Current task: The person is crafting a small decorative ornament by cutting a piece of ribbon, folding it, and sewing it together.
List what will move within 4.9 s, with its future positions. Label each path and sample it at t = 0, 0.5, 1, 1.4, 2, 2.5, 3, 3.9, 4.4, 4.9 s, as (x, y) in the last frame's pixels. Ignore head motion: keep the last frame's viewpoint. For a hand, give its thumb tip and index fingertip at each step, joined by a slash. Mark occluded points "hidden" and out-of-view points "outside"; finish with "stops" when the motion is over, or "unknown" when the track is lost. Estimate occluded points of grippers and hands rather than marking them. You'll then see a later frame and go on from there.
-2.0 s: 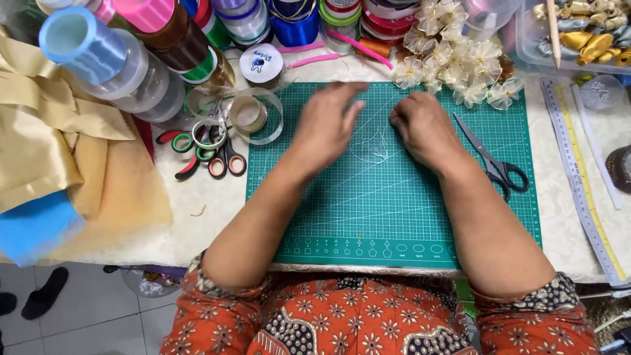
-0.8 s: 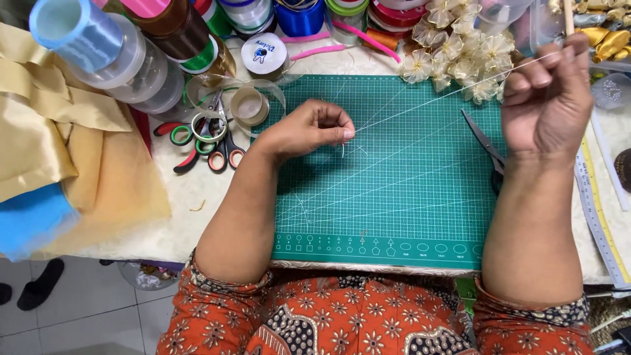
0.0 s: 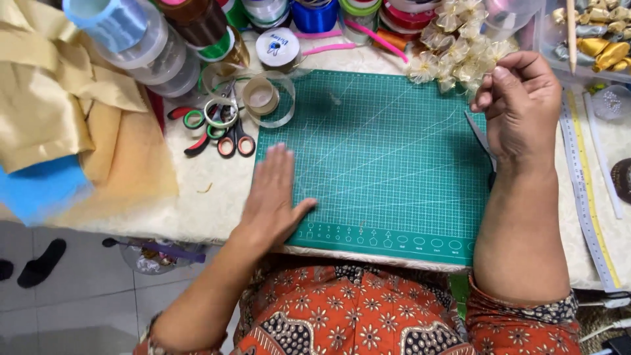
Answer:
needle with white thread: (465, 106) (454, 107) (453, 109) (452, 113) (452, 111) (451, 109) (438, 113) (411, 121) (387, 115) (355, 116)
left hand: (318, 198)/(290, 150) (409, 132)/(387, 81) (319, 194)/(289, 149) (231, 230)/(186, 201) (68, 226)/(62, 226) (165, 239)/(131, 233) (339, 242)/(329, 189) (420, 130)/(420, 132) (386, 112)/(391, 112) (355, 85)/(360, 86)
right hand: (493, 69)/(501, 65) (486, 71)/(492, 69) (489, 71)/(498, 68) (486, 72)/(494, 69) (483, 71)/(490, 68) (483, 71)/(491, 67) (468, 77)/(475, 75) (417, 105)/(421, 98) (392, 116)/(389, 118) (346, 167)/(343, 167)

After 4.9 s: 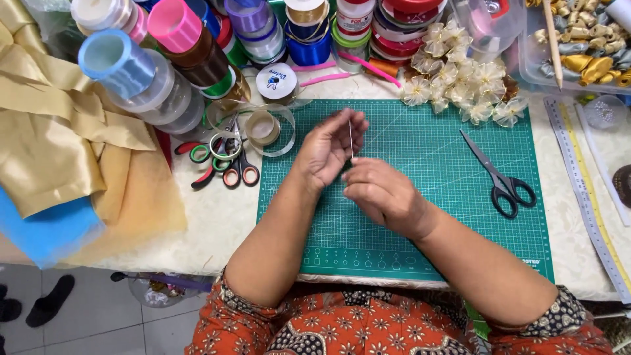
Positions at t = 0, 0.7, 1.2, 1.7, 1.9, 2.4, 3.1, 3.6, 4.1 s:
needle with white thread: (351, 141) (336, 148) (374, 144) (386, 130) (390, 133) (375, 139) stops
left hand: (349, 111)/(353, 112) (323, 94)/(325, 96) (368, 117)/(369, 119) (384, 133)/(385, 133) (386, 134)/(381, 119) (375, 130)/(377, 131) (378, 142)/(381, 145) stops
right hand: (345, 193)/(342, 192) (338, 194)/(333, 194) (384, 132)/(384, 124) (388, 127)/(389, 123) (394, 124)/(393, 126) (379, 133)/(380, 136) (381, 142)/(383, 146) (386, 137)/(386, 139) (384, 139)/(387, 140)

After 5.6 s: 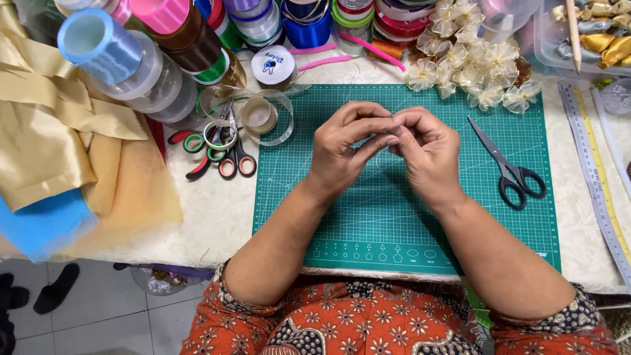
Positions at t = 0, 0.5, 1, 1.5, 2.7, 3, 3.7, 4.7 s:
needle with white thread: (396, 133) (390, 130) (387, 127) (381, 100) (447, 118) (446, 140) hidden (391, 141)
sheer gold-edged ribbon: (280, 118) (280, 118) (280, 118) hidden (264, 118) (312, 91) (356, 110) (356, 106)
left hand: (394, 133)/(398, 120) (390, 130)/(393, 124) (381, 121)/(380, 124) (289, 79)/(295, 79) (315, 105)/(301, 83) (373, 117)/(376, 82) (427, 163)/(421, 142) (383, 121)/(379, 114)
right hand: (395, 122)/(389, 127) (391, 130)/(382, 130) (398, 122)/(392, 124) (423, 109)/(422, 107) (505, 63)/(510, 65) (460, 87)/(447, 92) (427, 98)/(423, 105) (391, 136)/(389, 111)

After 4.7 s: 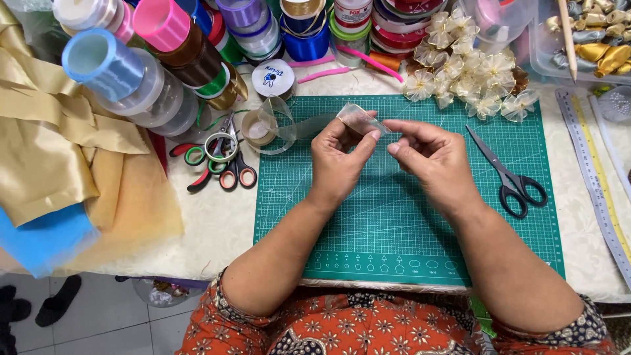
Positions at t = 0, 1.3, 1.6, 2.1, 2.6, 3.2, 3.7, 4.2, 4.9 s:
needle with white thread: (388, 153) (411, 163) (411, 163) (411, 163) (411, 163) (411, 163) (384, 160) (432, 145) (387, 136)
sheer gold-edged ribbon: (353, 118) (332, 112) (332, 115) (328, 117) (330, 116) (312, 108) (309, 107) (310, 108) (346, 119)
black scissors: (508, 177) (492, 174) (379, 186) (363, 175) (367, 175) (532, 191) stops
left hand: (381, 133)/(376, 127) (345, 119)/(341, 102) (345, 119)/(338, 99) (348, 121)/(339, 105) (348, 124)/(339, 107) (329, 111)/(315, 103) (330, 108)/(321, 107) (333, 107)/(323, 107) (372, 128)/(361, 110)
right hand: (389, 148)/(386, 123) (491, 195)/(506, 178) (364, 220)/(379, 206) (353, 201)/(365, 201) (357, 195)/(365, 203) (529, 217)/(554, 217) (387, 163)/(385, 157) (392, 161)/(392, 162) (395, 138)/(390, 130)

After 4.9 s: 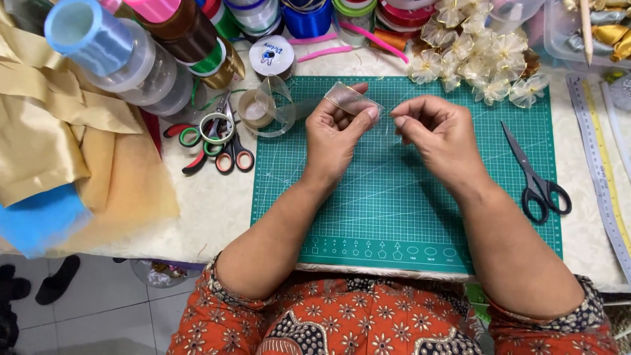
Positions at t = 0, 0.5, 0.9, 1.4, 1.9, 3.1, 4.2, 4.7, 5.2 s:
sheer gold-edged ribbon: (348, 99) (350, 98) (352, 99) (355, 100) (357, 101) (359, 103) (357, 101) (363, 104) (358, 101)
left hand: (375, 109)/(364, 90) (381, 113)/(367, 85) (382, 114)/(370, 88) (380, 113)/(372, 89) (378, 112)/(371, 91) (375, 107)/(370, 102) (377, 107)/(371, 103) (388, 113)/(384, 108) (377, 108)/(370, 104)

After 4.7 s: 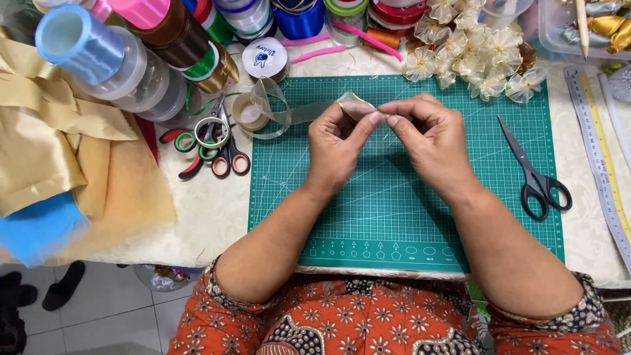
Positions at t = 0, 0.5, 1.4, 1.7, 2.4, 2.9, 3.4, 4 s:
left hand: (381, 114)/(377, 108) (369, 108)/(362, 105) (367, 108)/(364, 99) (370, 108)/(366, 102) (370, 107)/(369, 107) (381, 115)/(375, 110) (369, 109)/(365, 107) (377, 112)/(375, 105)

